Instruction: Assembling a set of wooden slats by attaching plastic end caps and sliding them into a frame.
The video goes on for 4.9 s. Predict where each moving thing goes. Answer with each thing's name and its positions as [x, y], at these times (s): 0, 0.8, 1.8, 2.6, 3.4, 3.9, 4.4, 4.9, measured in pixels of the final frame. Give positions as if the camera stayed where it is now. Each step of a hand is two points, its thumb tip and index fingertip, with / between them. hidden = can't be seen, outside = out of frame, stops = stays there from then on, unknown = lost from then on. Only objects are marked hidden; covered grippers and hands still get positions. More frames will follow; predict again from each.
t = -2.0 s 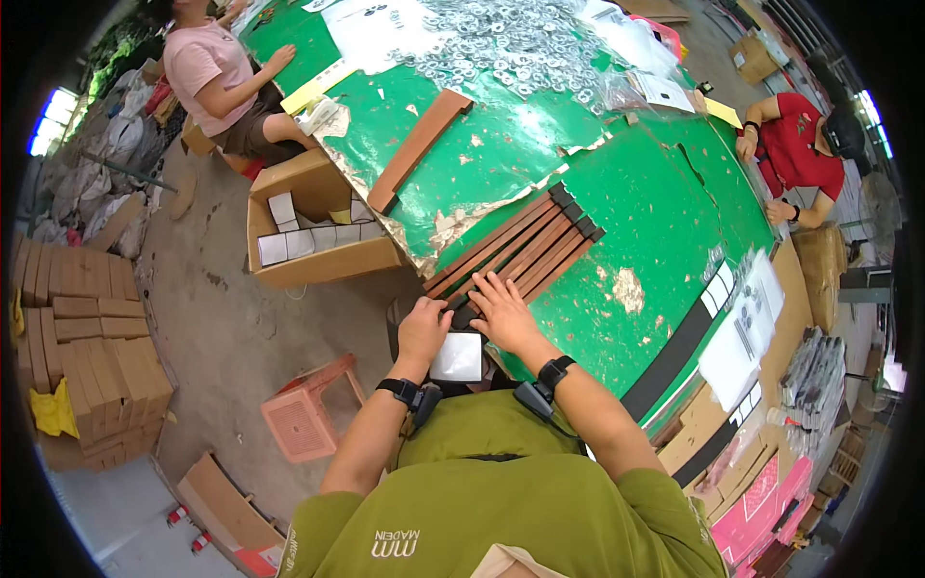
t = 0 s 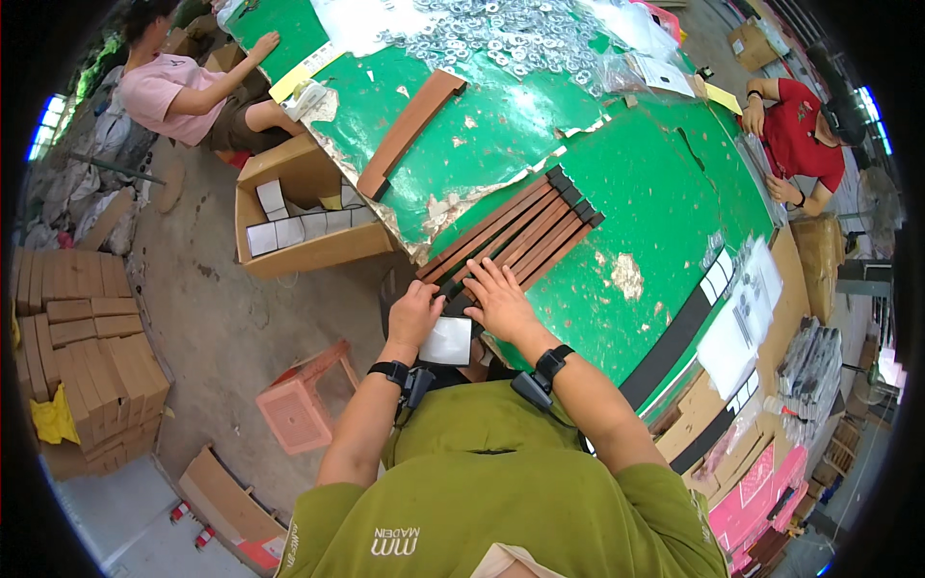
left hand: [441, 298]/[435, 291] [442, 300]/[435, 292] [441, 301]/[434, 292] [444, 301]/[435, 294] [445, 300]/[434, 294] [446, 299]/[435, 294] [445, 304]/[436, 297] [421, 290]/[416, 287]

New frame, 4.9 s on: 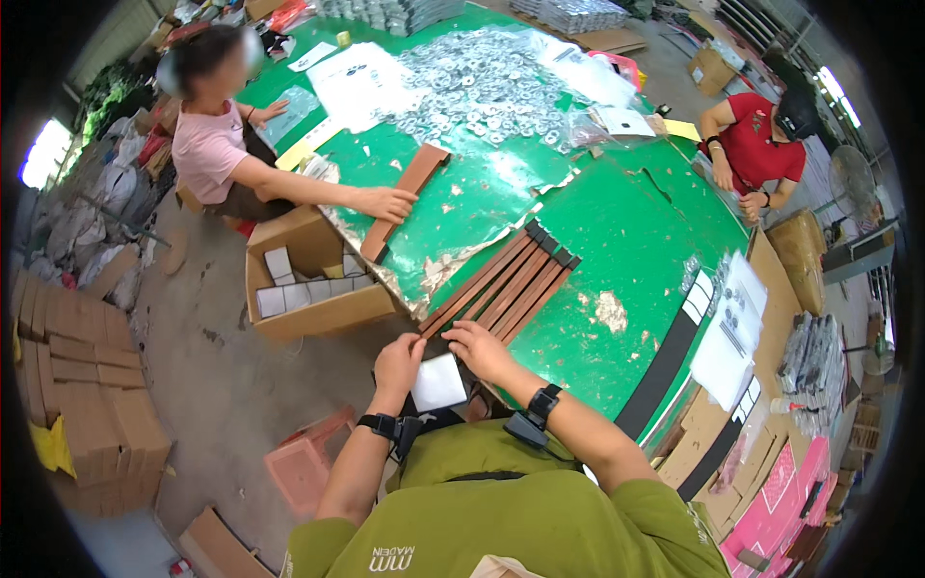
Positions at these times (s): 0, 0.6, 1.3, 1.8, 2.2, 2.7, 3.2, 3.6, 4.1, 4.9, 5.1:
black foam pad sheet with white backing: [431, 383] [428, 373] [450, 360] [453, 361] [449, 365] [445, 352] [470, 344] [459, 349] [461, 361] [476, 355] [468, 362]
left hand: [422, 340]/[417, 339] [414, 324]/[410, 322] [442, 337]/[439, 341] [437, 331]/[436, 346] [433, 337]/[437, 353] [430, 334]/[433, 337] [461, 324]/[465, 328] [450, 341]/[447, 320] [448, 339]/[437, 315] [468, 341]/[468, 302] [463, 347]/[462, 308]
right hand: [451, 347]/[443, 336] [433, 366]/[430, 345] [469, 350]/[461, 319] [449, 367]/[442, 347] [448, 368]/[436, 352] [448, 365]/[438, 347] [473, 349]/[468, 333] [459, 361]/[460, 341] [456, 365]/[453, 345] [486, 322]/[484, 298] [474, 344]/[476, 311]

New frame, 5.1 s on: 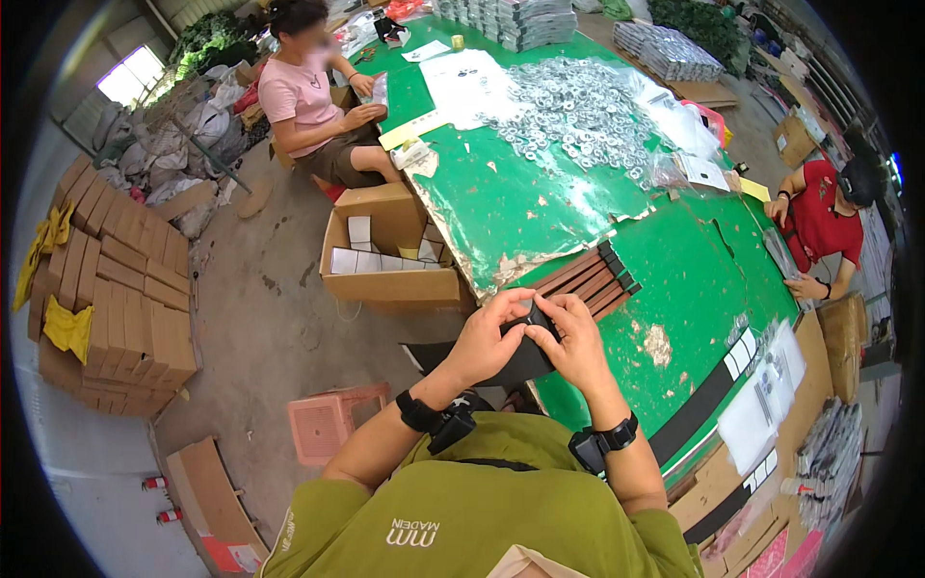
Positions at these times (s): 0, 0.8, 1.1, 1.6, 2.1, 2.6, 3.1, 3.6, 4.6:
single brown wooden slat: [561, 270] [561, 270] [561, 270] [561, 270] [561, 270] [542, 269] stops
black foam pad sheet with white backing: [516, 358] [446, 382] [482, 371] stops
left hand: [522, 328]/[531, 292] [493, 356]/[496, 327] [491, 349]/[490, 337] [487, 342]/[484, 335] [498, 338]/[496, 330] stops
right hand: [532, 328]/[541, 299] [524, 347]/[517, 337] [506, 350]/[500, 339] [517, 336]/[519, 310] [515, 345]/[516, 319] [510, 340]/[507, 306] [511, 342]/[507, 304] unknown

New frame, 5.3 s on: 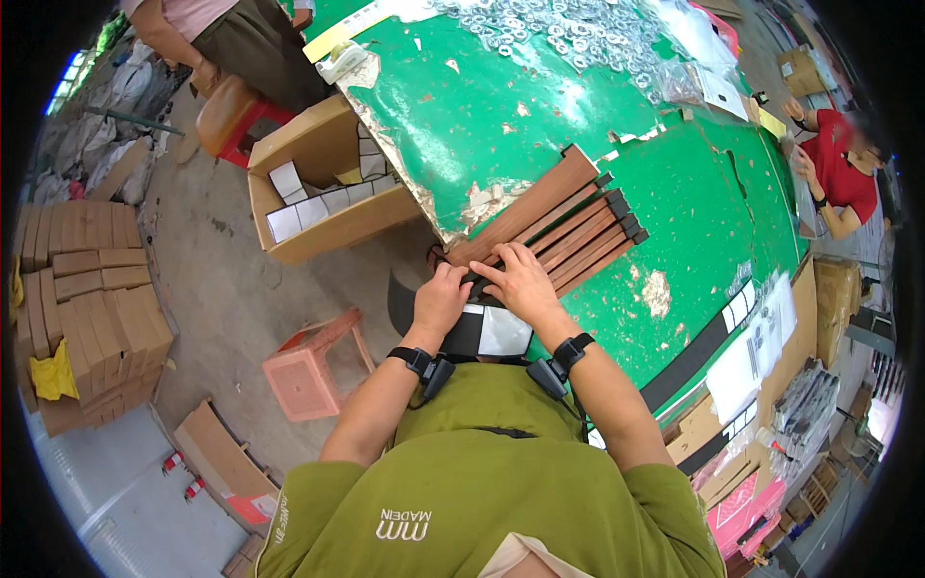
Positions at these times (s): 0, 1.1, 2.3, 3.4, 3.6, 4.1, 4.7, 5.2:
bundle of brown wooden slats with black ends: [568, 247] [556, 251] [491, 121] [430, 89] stops
single brown wooden slat: [526, 210] [526, 210] [526, 210] [528, 204] [522, 209] [582, 247] [603, 284] [603, 284]
black foam pad sheet with white backing: [464, 329] [464, 329] [464, 329] [464, 329] [464, 329] [464, 329] [477, 281] [500, 328]
left hand: [469, 287]/[462, 275] [465, 271]/[464, 249] [357, 182]/[358, 179] [365, 200]/[365, 201] [396, 218]/[393, 214] [414, 226]/[410, 222] [476, 213]/[466, 209] [505, 238]/[495, 233]
right hand: [489, 293]/[473, 266] [548, 264]/[601, 266] [492, 123]/[538, 121] [503, 202]/[558, 198] [502, 204]/[560, 206] [574, 239]/[610, 253] [523, 274]/[530, 255] [477, 300]/[501, 291]

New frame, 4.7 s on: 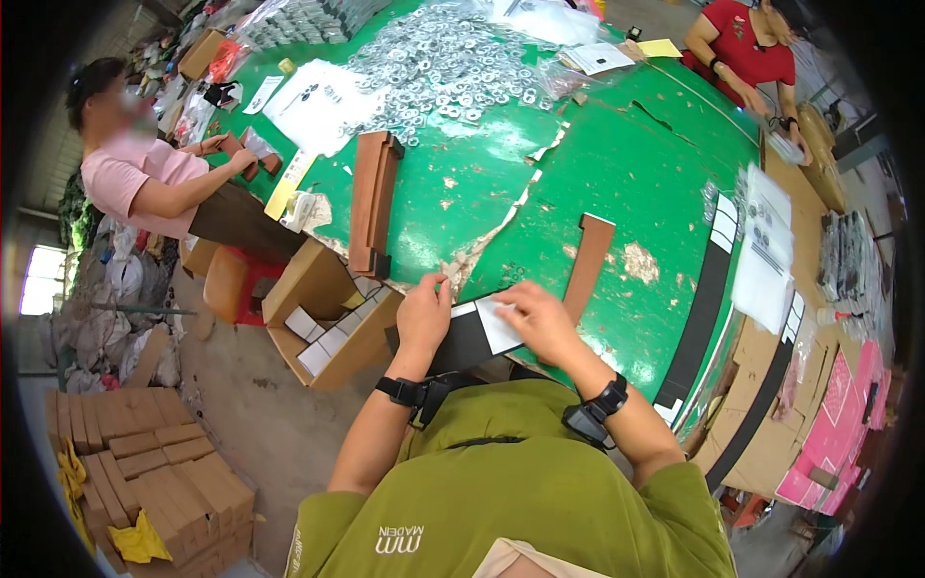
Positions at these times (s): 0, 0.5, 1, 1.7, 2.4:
black foam pad sheet with white backing: [470, 334] [487, 354] [501, 387] stops
small black foam strip: hidden [480, 329] [493, 314] [487, 336] [501, 331]
left hand: [447, 283]/[440, 283] [476, 290]/[469, 290] [477, 324]/[471, 311] [485, 344]/[479, 336] [494, 341]/[487, 332]
right hand: [503, 310]/[503, 293] [479, 349]/[497, 333] [501, 323]/[514, 311] [515, 335]/[511, 318] [540, 319]/[538, 306]

